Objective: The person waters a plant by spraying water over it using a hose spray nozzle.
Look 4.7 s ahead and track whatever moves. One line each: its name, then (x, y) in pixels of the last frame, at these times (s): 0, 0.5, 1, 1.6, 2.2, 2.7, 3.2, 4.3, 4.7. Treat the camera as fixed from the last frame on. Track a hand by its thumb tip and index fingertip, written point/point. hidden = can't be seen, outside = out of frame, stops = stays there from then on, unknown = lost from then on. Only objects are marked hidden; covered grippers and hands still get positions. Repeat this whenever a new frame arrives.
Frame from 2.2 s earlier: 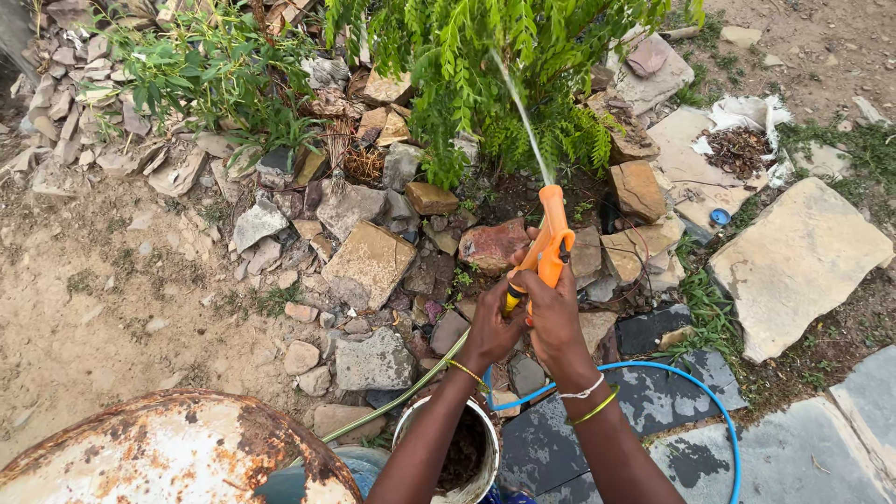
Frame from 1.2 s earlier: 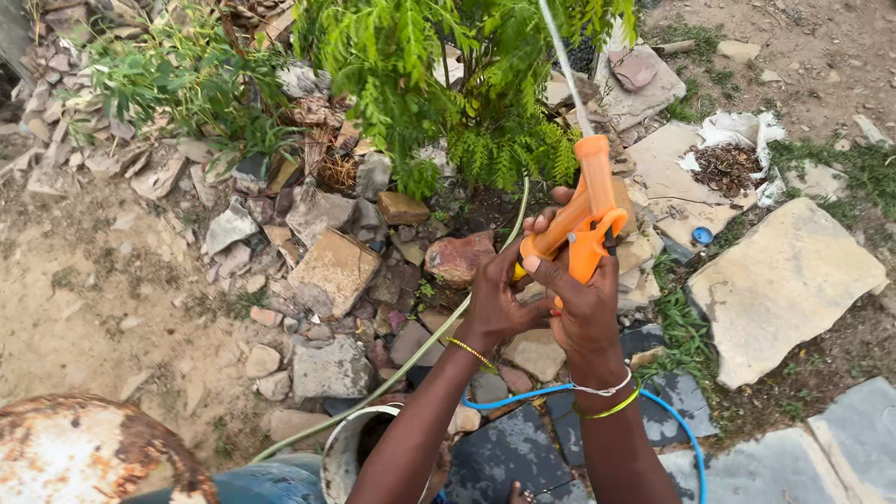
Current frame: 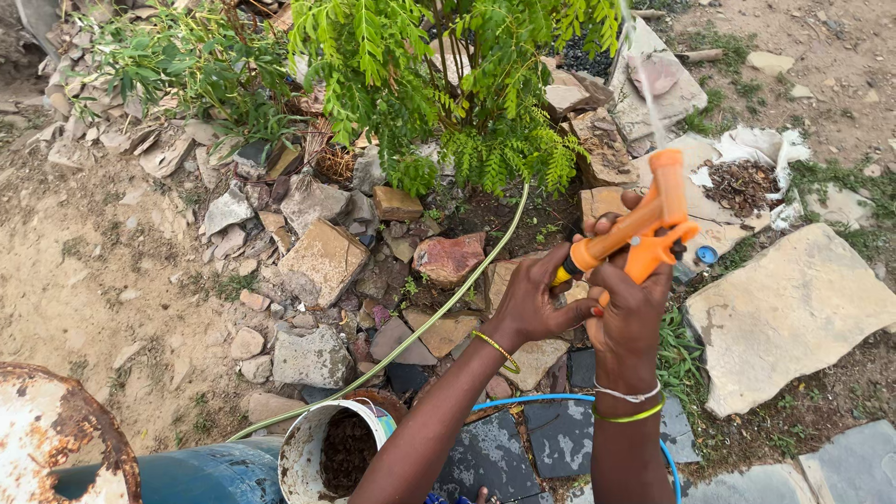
orange hose spray nozzle: (650, 221) (636, 232) (655, 245) (667, 240) (766, 247) (704, 239) (666, 270) (611, 256) (590, 254)
left hand: (606, 314)/(589, 250) (601, 317)/(584, 261) (608, 332)/(590, 272) (617, 325)/(599, 258) (661, 322)/(656, 233) (642, 323)/(629, 250) (609, 346)/(596, 285) (566, 331)/(558, 277) (550, 332)/(541, 283)
right hand: (594, 271)/(633, 199) (594, 282)/(621, 213) (603, 296)/(638, 222) (613, 291)/(651, 219) (675, 292)/(749, 211) (643, 289)/(691, 215) (612, 310)/(650, 248) (562, 296)/(594, 239) (541, 295)/(574, 240)

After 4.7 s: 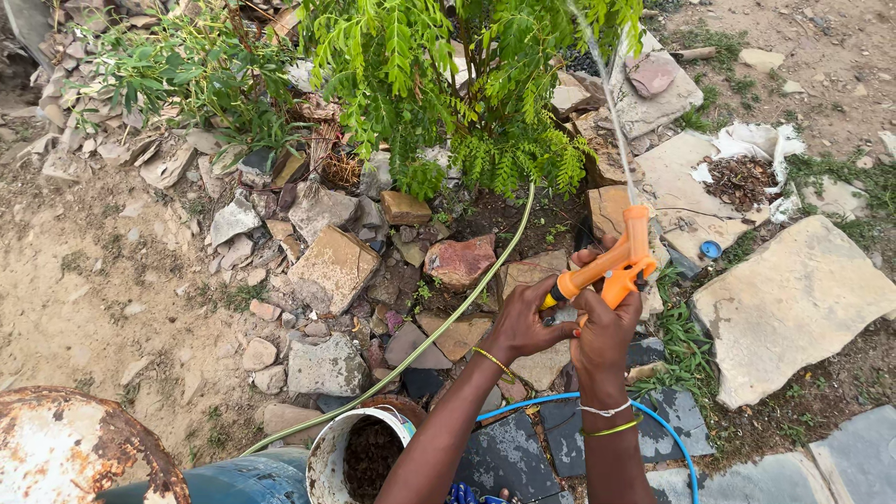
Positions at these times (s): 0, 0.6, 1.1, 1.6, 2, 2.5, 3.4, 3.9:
orange hose spray nozzle: (624, 255) (618, 246) (553, 237) (499, 238) (468, 253) (442, 260) (526, 281) (563, 274)
left hand: (586, 333)/(571, 284) (560, 328)/(547, 245) (509, 319)/(500, 236) (471, 325)/(476, 272) (452, 332)/(454, 309) (433, 327)/(439, 300) (484, 353)/(492, 309) (532, 349)/(525, 301)
right hand: (577, 297)/(608, 241) (551, 296)/(599, 220) (488, 294)/(525, 208) (455, 293)/(483, 214) (435, 299)/(454, 237) (409, 303)/(425, 244) (481, 314)/(514, 265) (521, 315)/(553, 260)

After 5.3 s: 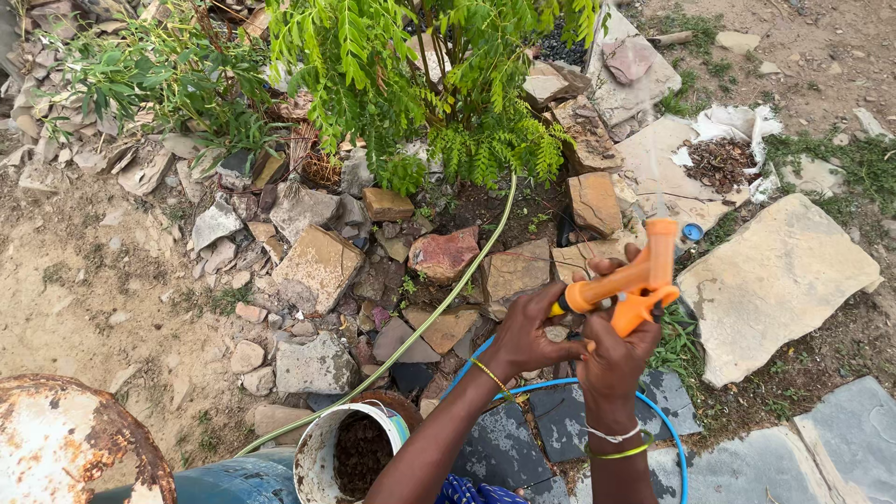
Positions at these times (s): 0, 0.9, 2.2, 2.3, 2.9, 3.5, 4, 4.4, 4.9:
orange hose spray nozzle: (643, 276) (614, 260) (564, 257) (562, 257) (573, 261) (571, 253) (591, 258) (605, 264) (612, 250)
left hand: (595, 353)/(577, 289) (582, 341)/(562, 283) (553, 338)/(532, 294) (552, 338)/(531, 296) (549, 342)/(529, 272) (546, 335)/(532, 278) (554, 339)/(540, 262) (560, 343)/(547, 266) (572, 338)/(554, 264)
right hand: (590, 316)/(635, 250) (571, 307)/(600, 244) (537, 308)/(557, 237) (534, 306)/(556, 239) (538, 317)/(561, 236) (533, 307)/(560, 231) (545, 309)/(578, 233) (554, 311)/(594, 236) (566, 302)/(601, 226)

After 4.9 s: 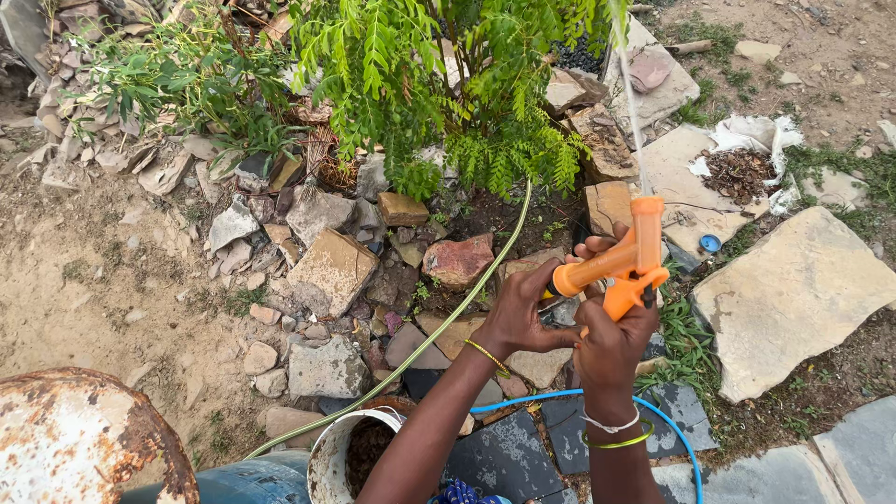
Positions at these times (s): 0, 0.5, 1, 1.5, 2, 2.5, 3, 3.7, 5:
orange hose spray nozzle: (631, 256) (626, 261) (646, 268) (665, 272) (636, 264) (548, 97) (532, 15) (406, 117) (449, 19)
left hand: (589, 344)/(571, 269) (594, 346)/(575, 292) (609, 353)/(588, 281) (611, 357)/(595, 266) (590, 346)/(572, 262) (528, 218)/(512, 146) (499, 157)/(505, 66) (386, 213)/(409, 168) (418, 121)/(429, 47)
right hand: (584, 308)/(622, 232) (585, 307)/(613, 240) (606, 317)/(634, 244) (616, 324)/(657, 242) (588, 308)/(625, 234) (509, 171)/(537, 80) (482, 103)/outside (358, 188)/(368, 113) (400, 82)/outside

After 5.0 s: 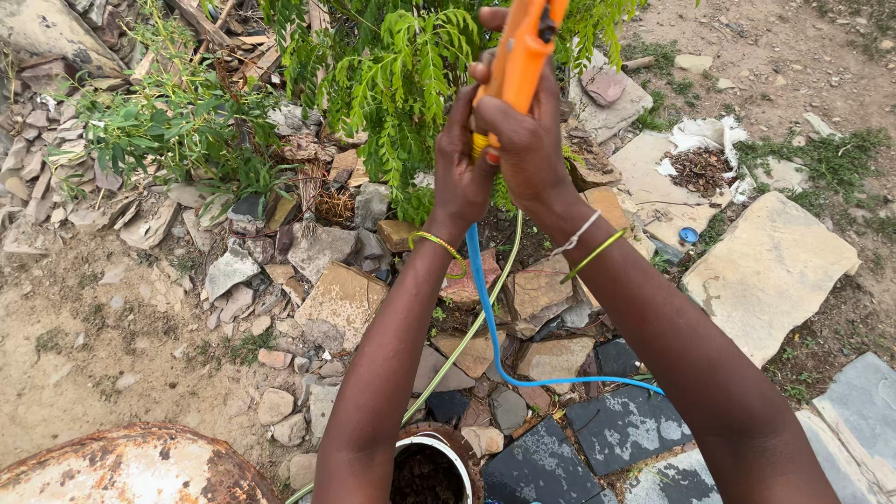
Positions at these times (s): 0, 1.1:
orange hose spray nozzle: (521, 49) (739, 85)
left hand: (494, 143)/(480, 76) (707, 171)/(664, 113)
right hand: (481, 108)/(488, 22) (696, 149)/(698, 81)

